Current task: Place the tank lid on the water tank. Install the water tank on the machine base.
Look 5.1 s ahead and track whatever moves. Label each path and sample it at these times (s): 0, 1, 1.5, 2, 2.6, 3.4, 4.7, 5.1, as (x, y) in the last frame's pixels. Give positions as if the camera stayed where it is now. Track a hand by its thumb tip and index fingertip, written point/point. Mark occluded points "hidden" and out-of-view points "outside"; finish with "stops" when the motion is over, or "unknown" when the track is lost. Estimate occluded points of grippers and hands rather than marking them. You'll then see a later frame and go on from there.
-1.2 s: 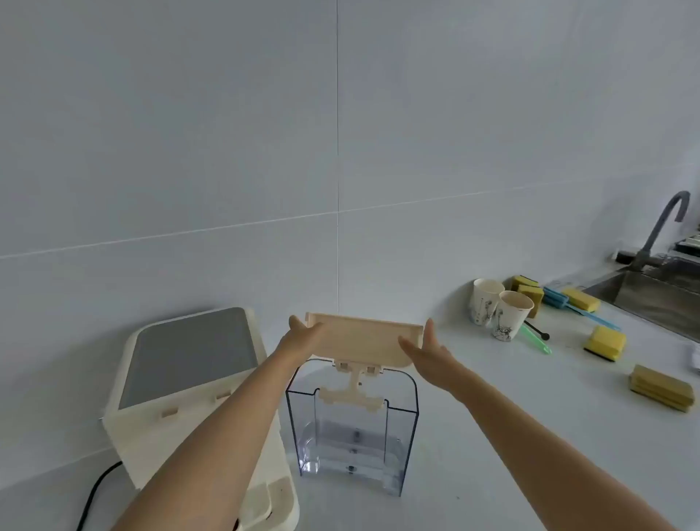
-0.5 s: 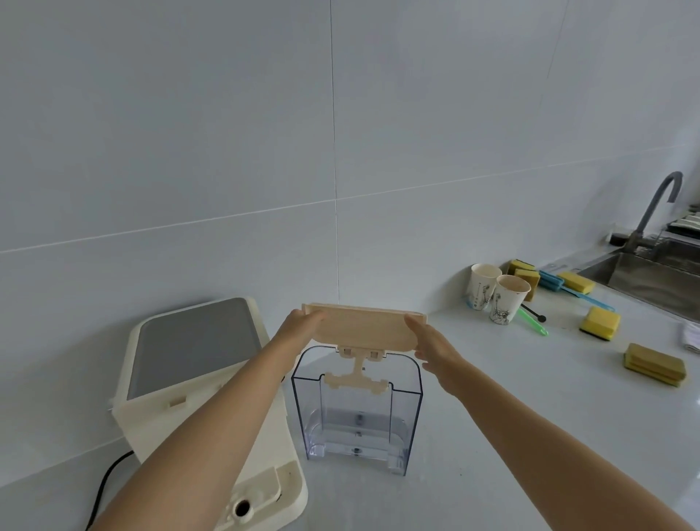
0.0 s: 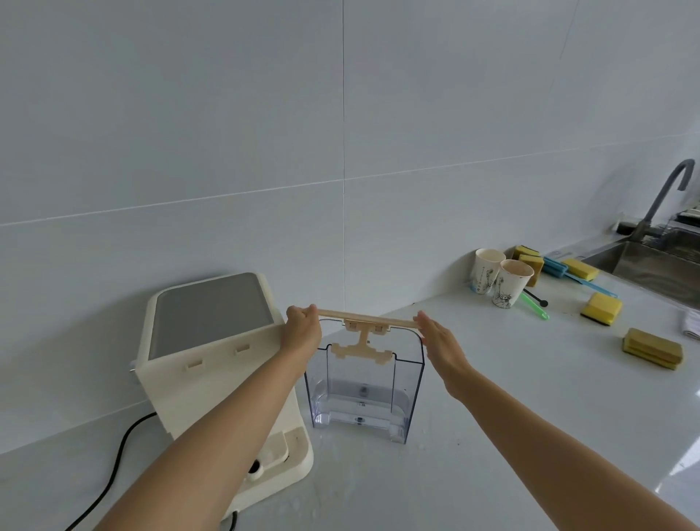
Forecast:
cream plastic tank lid: (366, 321) (363, 339) (362, 339) (362, 343) (363, 352) (367, 354) (383, 351) (393, 354)
clear plastic water tank: (363, 385) (363, 385) (363, 392) (362, 393) (357, 424) (359, 425) (387, 405) (389, 409)
left hand: (309, 304)/(310, 314) (310, 346)/(306, 354) (336, 329)/(319, 350) (339, 334)/(312, 339) (342, 329)/(343, 333) (392, 386)/(338, 342) (360, 379)/(342, 351) (364, 395)/(329, 337)
right hand: (419, 312)/(409, 319) (417, 344)/(421, 334) (396, 327)/(396, 335) (392, 346)/(403, 356) (355, 376)/(376, 383) (347, 320)/(338, 310) (410, 342)/(416, 326) (423, 359)/(444, 317)

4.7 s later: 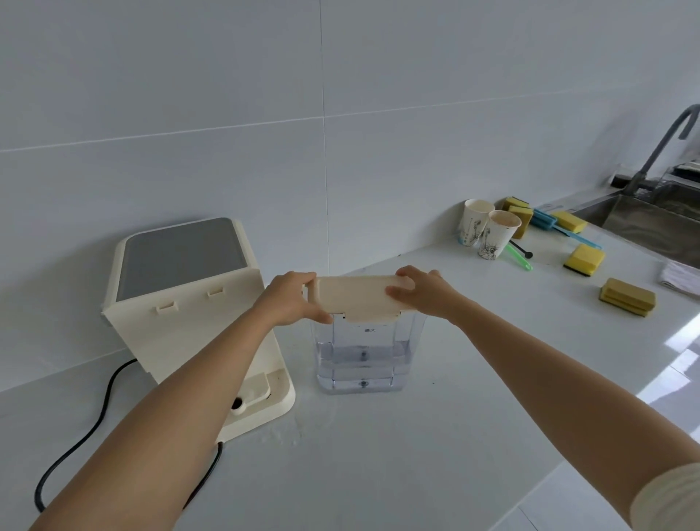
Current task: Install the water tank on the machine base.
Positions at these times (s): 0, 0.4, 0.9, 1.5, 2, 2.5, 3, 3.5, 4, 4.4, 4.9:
cream plastic tank lid: (360, 296) (370, 298) (367, 295) (362, 295) (263, 269) (190, 261) (189, 274) (192, 289) (197, 299) stops
clear plastic water tank: (364, 347) (368, 351) (365, 349) (361, 355) (275, 345) (201, 339) (199, 349) (201, 362) (204, 366) (205, 368) (206, 373)
left hand: (335, 321)/(319, 295) (340, 336)/(308, 282) (344, 340)/(325, 305) (339, 350)/(321, 311) (240, 348)/(230, 314) (161, 345)/(153, 312) (161, 352)/(148, 322) (165, 366)/(156, 332) (172, 375)/(163, 338) (173, 376)/(162, 340) (176, 375)/(166, 343)
right hand: (387, 286)/(395, 272) (399, 302)/(424, 263) (392, 347)/(404, 302) (395, 353)/(396, 308) (314, 328)/(311, 278) (244, 323)/(229, 285) (240, 333)/(228, 285) (240, 345)/(228, 297) (243, 353)/(237, 306) (241, 354)/(236, 305) (244, 359)/(239, 308)

